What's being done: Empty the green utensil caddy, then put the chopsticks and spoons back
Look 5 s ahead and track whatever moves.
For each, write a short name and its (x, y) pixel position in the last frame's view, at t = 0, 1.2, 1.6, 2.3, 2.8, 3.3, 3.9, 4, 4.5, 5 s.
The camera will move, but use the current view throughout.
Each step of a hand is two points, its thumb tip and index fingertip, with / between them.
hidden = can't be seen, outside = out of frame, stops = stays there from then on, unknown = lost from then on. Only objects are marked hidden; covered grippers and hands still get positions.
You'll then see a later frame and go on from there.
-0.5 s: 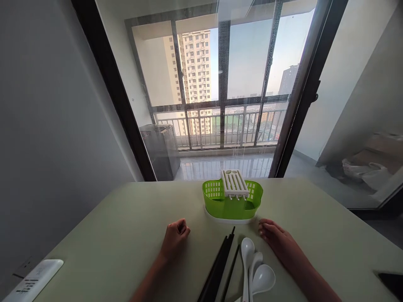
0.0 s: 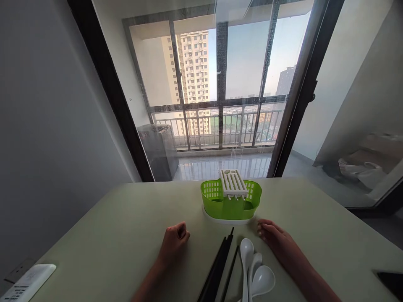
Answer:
pair of black chopsticks: (212, 269) (214, 267) (208, 265) (182, 238) (195, 236) (204, 255) (208, 249) (206, 248) (213, 173) (217, 184)
left hand: (187, 234)/(179, 238) (216, 282)/(205, 280) (212, 282)/(199, 268) (187, 235)/(185, 239) (193, 240)/(198, 237) (208, 255)/(211, 264) (213, 263)/(218, 264) (213, 260)/(217, 260) (180, 226)/(188, 229) (186, 229)/(191, 235)
right hand: (263, 225)/(259, 224) (263, 225)/(260, 224) (263, 225)/(260, 224) (263, 226)/(259, 225) (221, 238)/(219, 227) (197, 240)/(204, 257) (205, 232)/(211, 246) (205, 227)/(209, 237) (218, 149)/(222, 156) (215, 163)/(219, 169)

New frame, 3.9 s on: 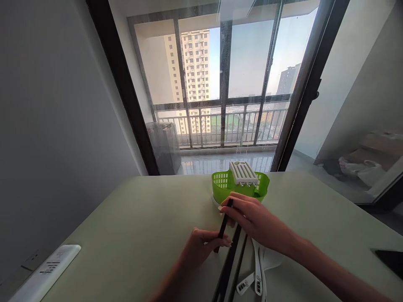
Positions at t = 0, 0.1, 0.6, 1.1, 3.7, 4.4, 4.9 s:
pair of black chopsticks: (224, 225) (222, 224) (227, 158) (226, 173) stops
pair of black chopsticks: (227, 266) (227, 266) (227, 266) (227, 266) (234, 221) (227, 223) (226, 224)
left hand: (226, 240)/(230, 242) (226, 238)/(229, 239) (194, 210)/(200, 214) (199, 213)/(203, 220) (218, 232)/(222, 233) (224, 232)/(233, 240) (225, 236)/(233, 247)
right hand: (223, 207)/(228, 220) (223, 203)/(226, 213) (233, 135)/(236, 143) (224, 154)/(227, 160) (271, 248)/(267, 236) (226, 208)/(230, 220) (225, 211)/(228, 224)

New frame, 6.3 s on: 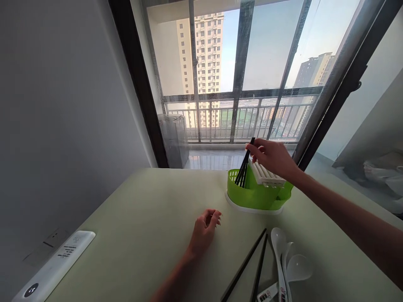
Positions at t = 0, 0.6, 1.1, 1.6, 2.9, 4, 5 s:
pair of black chopsticks: (253, 266) (253, 266) (253, 266) (250, 266) (240, 221) (249, 199) (244, 168)
left hand: (219, 211)/(222, 217) (222, 215)/(224, 221) (224, 215)/(225, 223) (225, 217)/(227, 226) (232, 230)/(238, 241) (229, 224)/(230, 214) (212, 207)/(219, 215)
right hand: (247, 146)/(252, 156) (248, 150)/(249, 145) (243, 232)/(234, 228) (269, 252)/(253, 250) (243, 214)/(252, 221) (267, 174)/(267, 187) (242, 150)/(244, 158)

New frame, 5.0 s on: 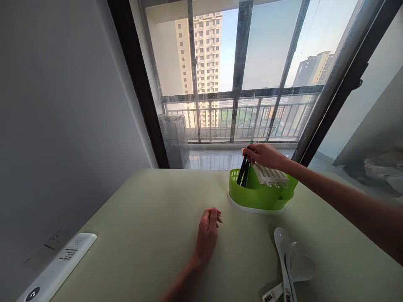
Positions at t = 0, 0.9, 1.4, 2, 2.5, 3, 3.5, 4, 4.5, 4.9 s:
large white soup spoon: (297, 272) (297, 272) (298, 271) (253, 265) (244, 274) (265, 286) (319, 241) (273, 156) (249, 174) (246, 182)
small white spoon: (289, 257) (289, 257) (293, 262) (249, 251) (242, 253) (238, 244) (237, 242) (238, 245) (237, 243) (240, 240)
small white spoon: (281, 250) (281, 250) (285, 252) (244, 238) (238, 237) (233, 234) (234, 235) (234, 236) (233, 233) (236, 229)
left hand: (215, 208)/(221, 216) (224, 213)/(228, 225) (237, 230)/(240, 241) (247, 244)/(239, 232) (234, 242)/(233, 231) (229, 233)/(229, 224) (229, 231)/(229, 223) (232, 233)/(230, 224) stops
right hand: (243, 149)/(246, 157) (318, 269)/(306, 264) (292, 255)/(305, 267) (247, 246)/(255, 258) (246, 249)/(258, 269) (266, 266)/(280, 285) (333, 229)/(347, 252) (290, 152)/(290, 148) (258, 174)/(258, 177) (257, 182)/(251, 185)

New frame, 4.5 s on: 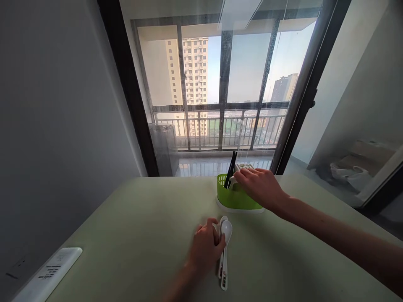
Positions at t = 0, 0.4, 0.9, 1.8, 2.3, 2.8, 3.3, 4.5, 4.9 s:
small white spoon: (225, 241) (225, 242) (225, 242) (225, 239) (232, 237) (237, 182) (233, 170) (225, 183) (225, 182)
left hand: (222, 237)/(221, 227) (222, 237)/(220, 227) (222, 236)/(220, 226) (224, 234)/(220, 224) (222, 227)/(218, 222) (220, 236)/(219, 224) stops
right hand: (241, 178)/(241, 181) (241, 185)/(237, 188) (242, 197)/(236, 195) (231, 223)/(236, 232) (237, 216)/(236, 226) (251, 171)/(253, 172) (242, 166)/(243, 168) (231, 181)/(230, 184) (232, 182)/(231, 179)

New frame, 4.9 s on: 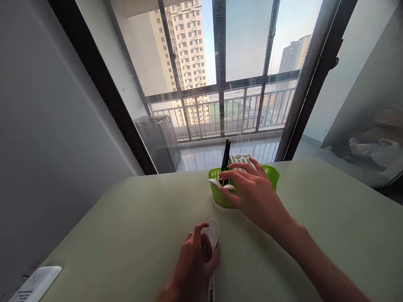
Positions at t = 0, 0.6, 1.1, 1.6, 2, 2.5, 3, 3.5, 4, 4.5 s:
small white spoon: (215, 182) (217, 171) stops
small white spoon: (212, 242) (213, 241) (213, 242) (214, 241) (216, 243) (200, 176) (229, 174) (227, 180) (223, 180) (223, 180)
left hand: (214, 248)/(212, 232) (212, 247)/(208, 228) (211, 245)/(211, 227) (209, 239)/(208, 223) (209, 226)/(210, 229) (171, 169)/(168, 174) (203, 171)/(204, 172) (208, 179)/(213, 177) (193, 204)/(193, 199) (195, 208)/(196, 207)
right hand: (221, 186)/(219, 181) (238, 175)/(235, 176) (240, 177)/(237, 178) (244, 178)/(240, 178) (260, 175)/(254, 172) (278, 172)/(270, 167) (276, 177)/(267, 176) (261, 180)/(251, 182) (242, 177)/(239, 165) (248, 173)/(249, 160)

